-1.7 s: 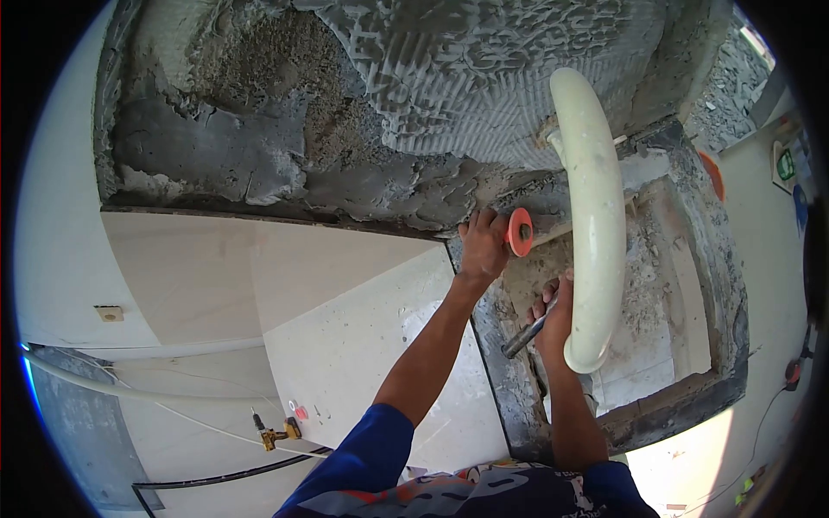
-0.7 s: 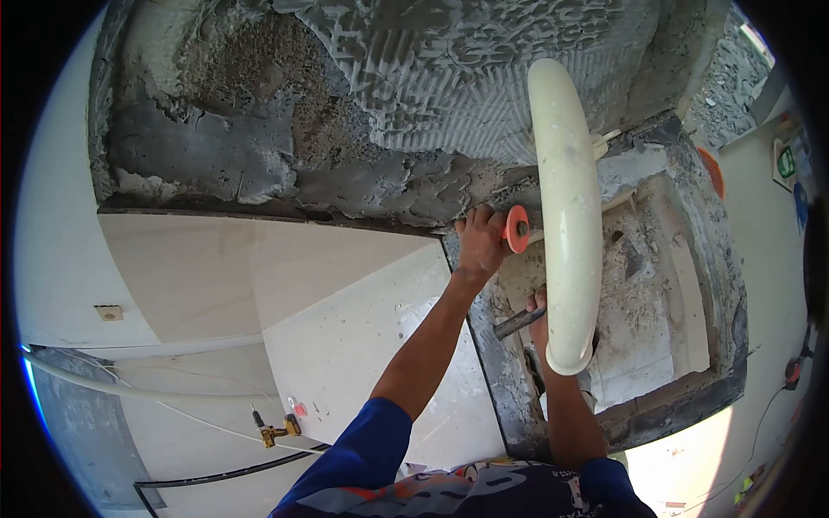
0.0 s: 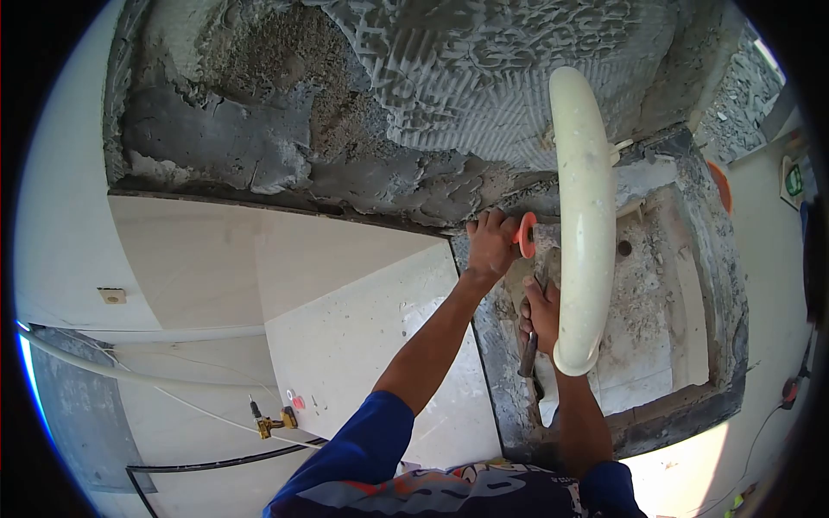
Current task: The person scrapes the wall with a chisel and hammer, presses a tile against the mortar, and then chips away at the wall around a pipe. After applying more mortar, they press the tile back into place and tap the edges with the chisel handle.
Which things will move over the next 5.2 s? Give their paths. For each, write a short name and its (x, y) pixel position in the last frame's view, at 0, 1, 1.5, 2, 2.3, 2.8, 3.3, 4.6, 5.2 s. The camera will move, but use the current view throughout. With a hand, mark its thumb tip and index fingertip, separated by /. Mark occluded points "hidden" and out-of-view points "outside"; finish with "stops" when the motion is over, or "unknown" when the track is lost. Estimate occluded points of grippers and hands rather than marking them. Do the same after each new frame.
metal hatchet-style hammer: (535, 315) (553, 347) (551, 317) (549, 309) (551, 350) (533, 324) (543, 337) (538, 307) (526, 311)
left hand: (514, 240)/(515, 225) (504, 240)/(514, 226) (497, 232)/(507, 218) (498, 229)/(507, 218) (498, 230)/(508, 217) (494, 230)/(505, 217) (498, 229)/(507, 219) (503, 236)/(509, 222) (505, 235)/(510, 222)
right hand: (544, 273)/(541, 290) (582, 288)/(570, 302) (586, 263)/(573, 276) (548, 265)/(547, 280) (546, 265)/(546, 278) (536, 259)/(535, 273) (550, 267)/(547, 279) (546, 265)/(538, 279) (527, 269)/(523, 284)

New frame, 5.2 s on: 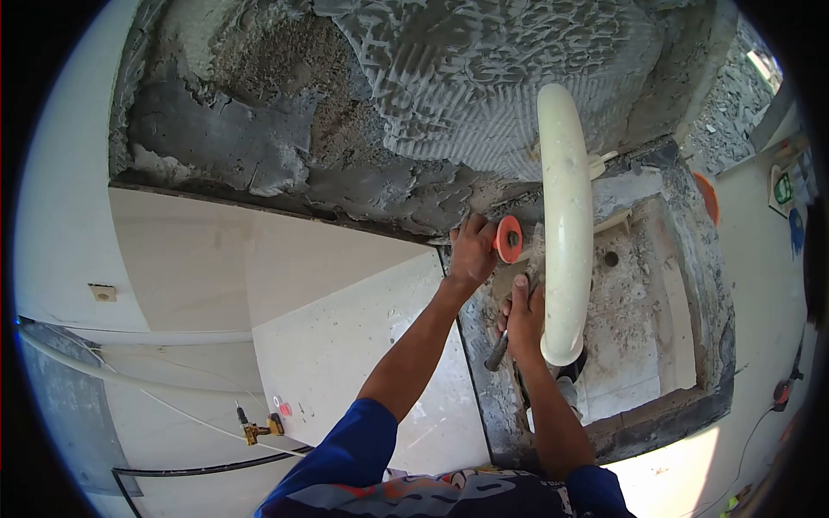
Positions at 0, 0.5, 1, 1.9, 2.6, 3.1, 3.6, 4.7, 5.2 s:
chisel with orange handle and guard: (503, 240) (502, 250) (504, 237) (504, 252) (486, 272) (475, 261) (477, 245) (453, 321) (404, 388)
metal hatchet-style hammer: (513, 317) (529, 333) (519, 317) (539, 350) (543, 364) (545, 353) (516, 340) (522, 375) (439, 380)
left hand: (493, 244)/(499, 231) (499, 254)/(499, 241) (497, 242)/(500, 229) (494, 253)/(500, 241) (479, 263)/(483, 255) (459, 250)/(469, 245) (462, 240)/(469, 231) (435, 304)/(449, 294) (410, 392)/(420, 378)
right hand: (515, 276)/(510, 291) (542, 281)/(534, 299) (526, 267)/(521, 282) (548, 294)/(542, 304) (551, 325)/(543, 332) (572, 317)/(554, 318) (557, 305)/(532, 310) (532, 330)/(527, 341) (440, 393)/(449, 376)

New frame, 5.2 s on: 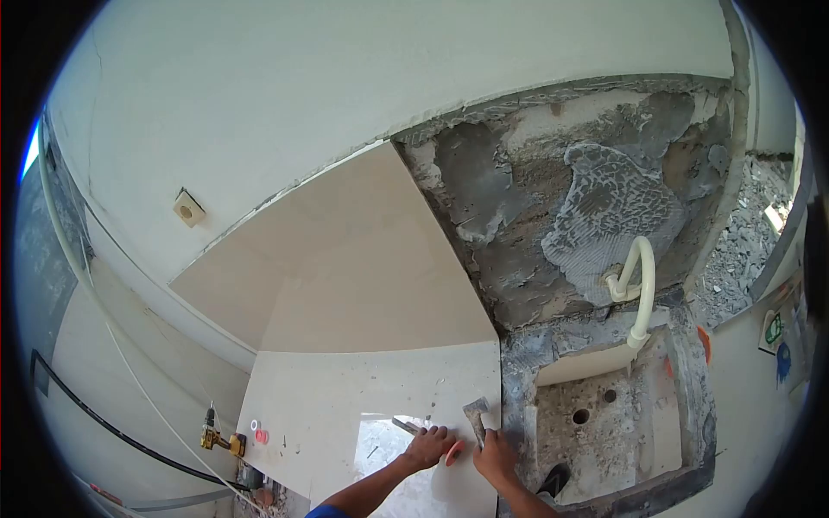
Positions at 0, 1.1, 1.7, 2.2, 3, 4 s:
left hand: (438, 450)/(453, 439) (312, 223)/(277, 191) (307, 221)/(271, 191) (251, 246)/(226, 225) (255, 244)/(228, 230) (254, 243)/(227, 233)
right hand: (475, 449)/(487, 437) (399, 187)/(431, 186) (405, 186)/(434, 185) (305, 213)/(308, 182) (272, 228)/(266, 212) (272, 224)/(264, 204)

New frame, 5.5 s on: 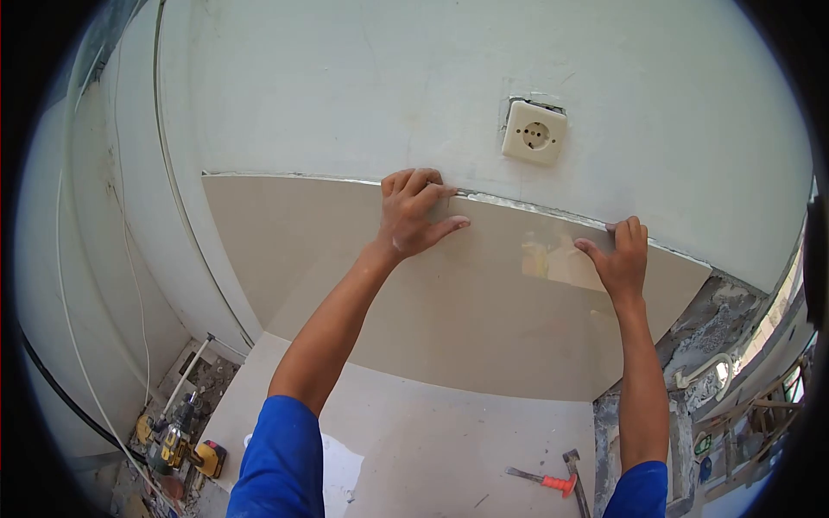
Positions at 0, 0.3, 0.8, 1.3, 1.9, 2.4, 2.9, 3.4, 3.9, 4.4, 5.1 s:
left hand: (463, 223)/(450, 192) (466, 221)/(449, 194) (523, 247)/(509, 198) (532, 233)/(504, 204) (532, 234)/(504, 208) (534, 222)/(505, 201) stops
right hand: (579, 246)/(611, 235) (578, 241)/(610, 234) (614, 247)/(647, 231) (619, 250)/(646, 240) (625, 246)/(650, 234) (659, 270)/(687, 245) (645, 256)/(665, 243) (561, 235)/(585, 218) (460, 362)/(483, 359) (426, 427)/(440, 421) (481, 369)/(499, 373)

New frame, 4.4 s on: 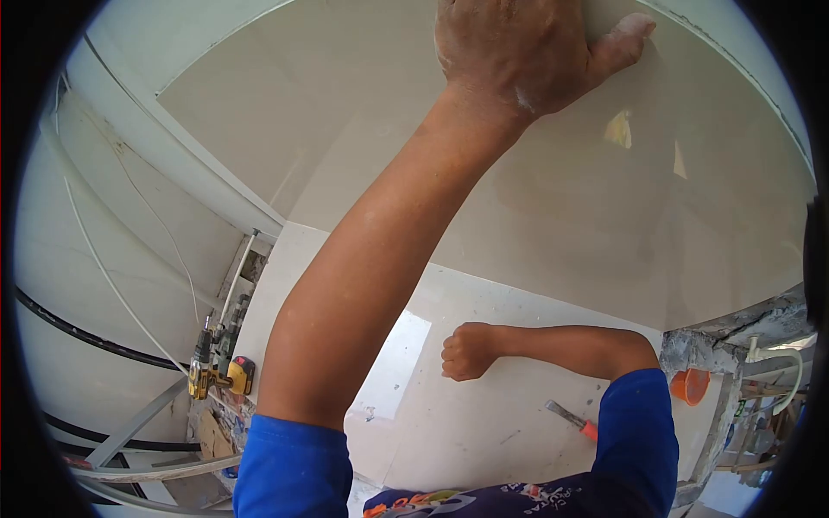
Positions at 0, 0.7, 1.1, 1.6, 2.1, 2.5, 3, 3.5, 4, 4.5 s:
metal hatchet-style hammer: hidden hidden hidden (618, 425) (617, 441) (618, 446) (589, 476) (492, 437) (493, 394) (450, 338)
thin metal nail: (509, 439) (509, 439) (509, 439) (509, 439) (487, 407) (468, 378) (443, 341) (444, 291) (461, 287) (466, 280)
left hand: (640, 21)/outside (639, 23)/outside (639, 23)/outside (528, 234)/(496, 176) (507, 439)/(510, 428) (501, 436)/(503, 428) (449, 338)/(449, 335) (452, 293)/(449, 288) (465, 286)/(465, 289) (468, 284)/(466, 286)
right hand: (453, 348)/(472, 341) (526, 298)/(553, 310) (593, 359)/(602, 352) (613, 425)/(617, 425) (606, 451)/(616, 442) (603, 461)/(608, 460) (595, 455)/(598, 455) (473, 423)/(478, 424) (476, 381)/(486, 383) (459, 317)/(455, 325)

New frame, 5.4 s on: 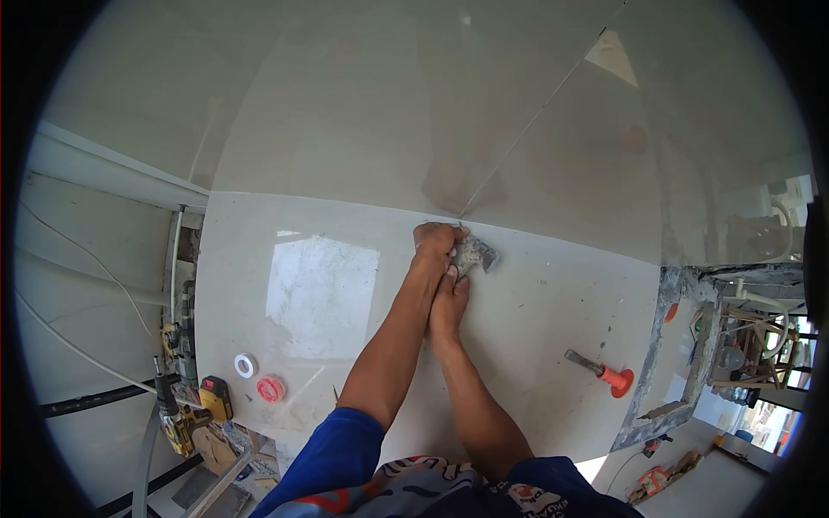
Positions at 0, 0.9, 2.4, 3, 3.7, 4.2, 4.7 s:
metal hatchet-style hammer: (456, 278) (459, 279) (465, 286) (462, 283) (506, 400) (531, 438) (555, 430)
left hand: (463, 230)/(460, 231) (467, 225)/(462, 228) (470, 228)/(466, 230) (469, 228)/(465, 231) (464, 292)/(456, 275) (526, 335)/(521, 314) unknown
right hand: (454, 269)/(447, 271) (457, 270)/(446, 271) (458, 274)/(448, 276) (462, 272)/(453, 276) (497, 403)/(509, 388) (520, 441)/(532, 427) (545, 433)/(547, 427)

